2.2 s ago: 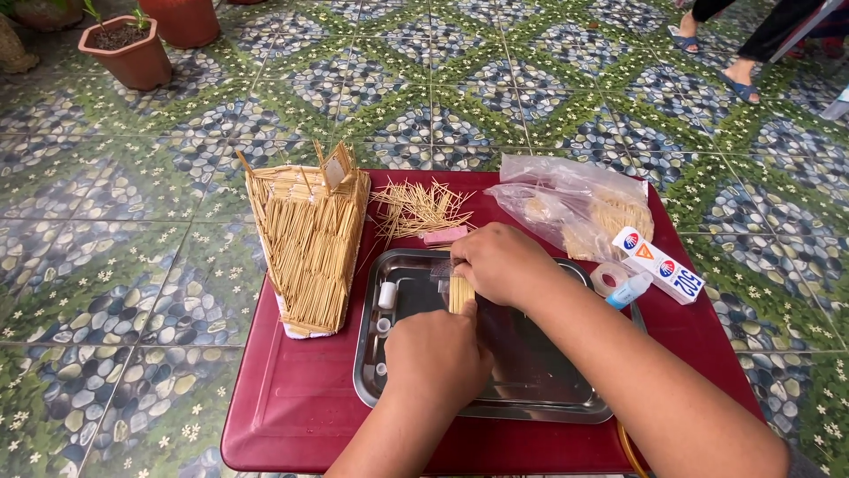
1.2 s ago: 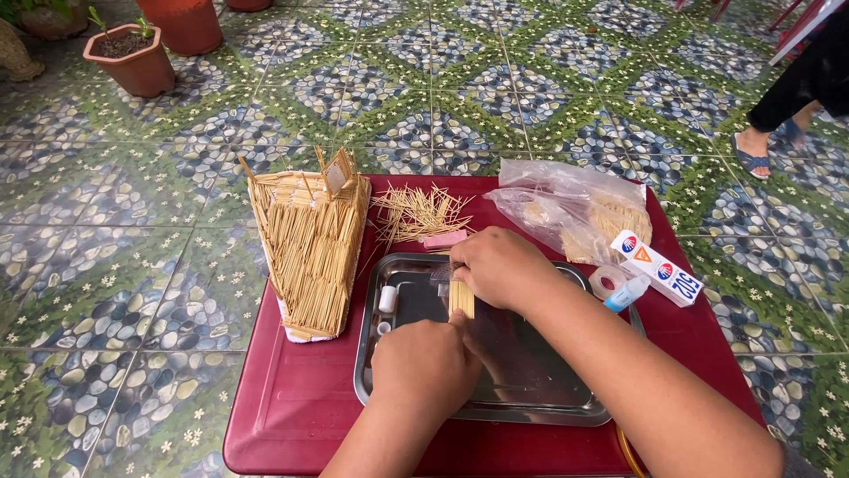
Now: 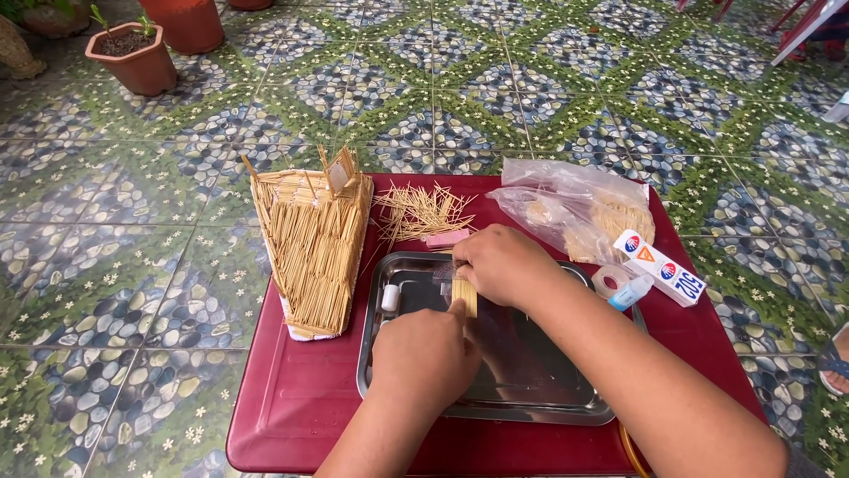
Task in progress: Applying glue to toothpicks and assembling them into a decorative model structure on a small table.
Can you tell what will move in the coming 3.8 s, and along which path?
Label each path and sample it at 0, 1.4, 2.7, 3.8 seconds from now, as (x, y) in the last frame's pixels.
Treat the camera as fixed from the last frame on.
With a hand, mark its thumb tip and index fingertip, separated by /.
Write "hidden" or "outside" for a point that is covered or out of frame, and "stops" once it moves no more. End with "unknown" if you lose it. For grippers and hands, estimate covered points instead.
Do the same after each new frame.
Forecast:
clear round plastic disc: (454, 279) (463, 254) (543, 329) (671, 353)
left hand: (459, 337)/(448, 323) (491, 355)/(473, 332) (490, 352)/(480, 330) (457, 321)/(430, 328)
right hand: (468, 269)/(467, 270) (479, 253)/(478, 246) (562, 340)/(557, 325) (753, 312)/(761, 291)

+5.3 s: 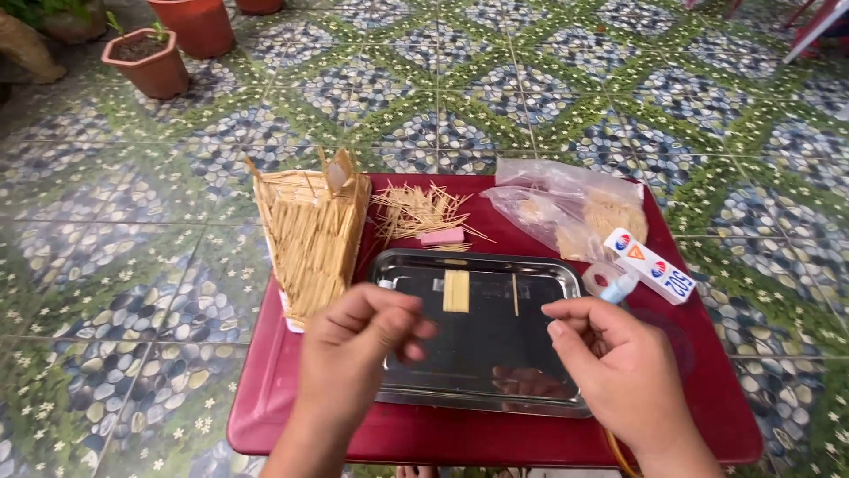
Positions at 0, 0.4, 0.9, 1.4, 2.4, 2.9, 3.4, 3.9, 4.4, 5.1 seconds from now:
small glue bottle with blue label: (618, 288) (618, 288) (618, 288) (618, 288) (618, 288) (618, 291) (528, 339) (491, 352) stops
small translucent nozzle piece: (388, 321) (388, 321) (388, 321) (388, 321) (388, 321) (386, 320) (428, 313) (458, 341) (456, 340) (449, 336)
small translucent plug: hidden (385, 361) (509, 316) (640, 268) hidden hidden hidden hidden hidden hidden
left hand: (407, 315)/(416, 309) (328, 276)/(341, 294) (295, 273)/(327, 285) (295, 276)/(340, 289) (348, 270)/(372, 286) (381, 330)/(383, 310) (429, 332)/(435, 305) (458, 360)/(461, 342) (451, 359)/(475, 340) (469, 349)/(453, 343)
right hand: (551, 341)/(542, 322) (398, 378)/(403, 364) (411, 351)/(420, 346) (656, 280)/(662, 270) (644, 288)/(649, 284) (612, 305)/(627, 297) (522, 352)/(509, 327) (486, 376)/(470, 345) (478, 377)/(488, 356) (476, 377)/(486, 357)

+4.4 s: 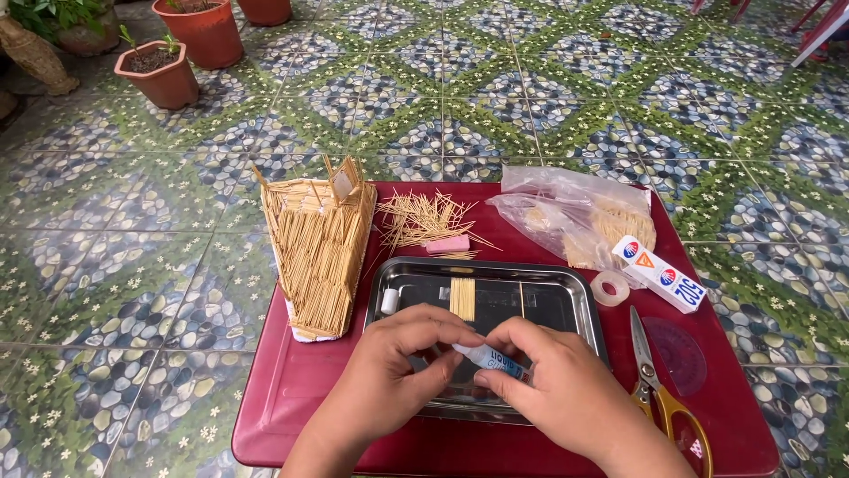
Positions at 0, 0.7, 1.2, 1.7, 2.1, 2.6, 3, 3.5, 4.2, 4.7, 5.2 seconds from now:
small glue bottle with blue label: (491, 358) (492, 359) (490, 359) (489, 353) (488, 355) (499, 341) (499, 342) (501, 351) (493, 351) (597, 268) (552, 239)
white bottle cap: (389, 300) (389, 300) (389, 300) (389, 300) (389, 300) (389, 300) (403, 305) (451, 328) (457, 329) (588, 248) (565, 222)
small translucent nozzle piece: (459, 345) (451, 341) (451, 339) (456, 333) (456, 334) (468, 318) (468, 320) hidden hidden hidden hidden
left hand: (453, 365)/(478, 346) (472, 355)/(455, 348) (466, 362)/(470, 318) (456, 358)/(460, 296) (459, 360)/(458, 301) (432, 322)/(411, 285) (393, 323)/(399, 286) (452, 336)/(462, 320) (472, 350)/(462, 281) (434, 318)/(433, 281) (446, 324)/(454, 302)
right hand: (481, 382)/(491, 361) (479, 382)/(489, 362) (476, 381)/(480, 358) (477, 379)/(479, 355) (475, 378)/(477, 357) (488, 363)/(485, 338) (490, 361)/(490, 338) (492, 371)/(487, 354) (480, 371)/(478, 352) (582, 292)/(591, 266) (552, 242)/(562, 240)

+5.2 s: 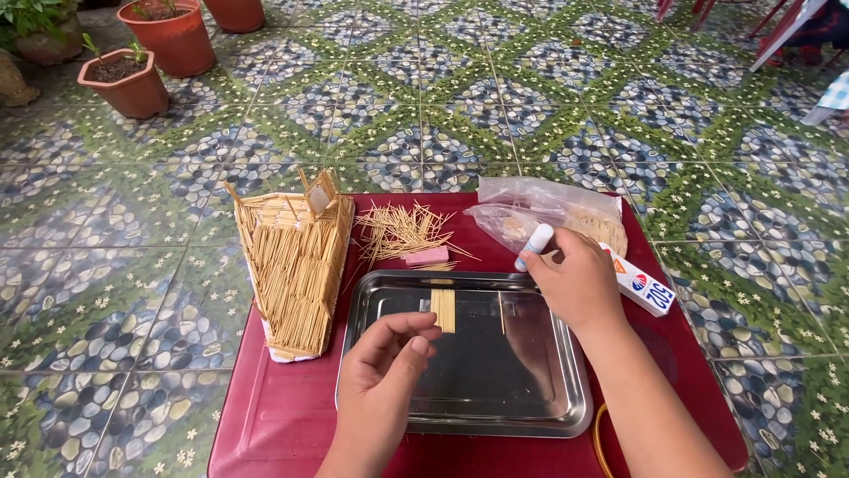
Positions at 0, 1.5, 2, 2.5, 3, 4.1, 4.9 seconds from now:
left hand: (425, 345)/(433, 321) (396, 339)/(403, 348) (495, 445)/(454, 441) outside outside outside outside
right hand: (529, 256)/(539, 253) (512, 362)/(501, 329) (538, 354)/(527, 320) (572, 356)/(562, 327) stops

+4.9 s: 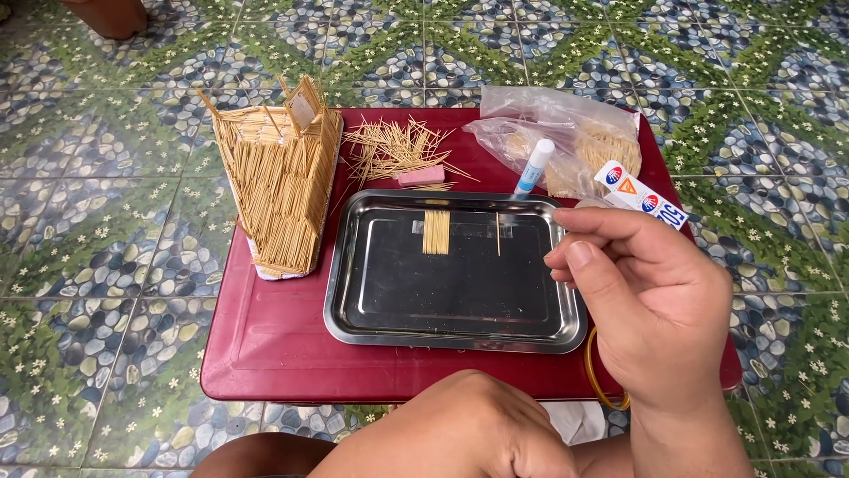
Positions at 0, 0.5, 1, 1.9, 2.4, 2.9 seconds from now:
left hand: outside outside outside (571, 454)/(509, 476) outside outside

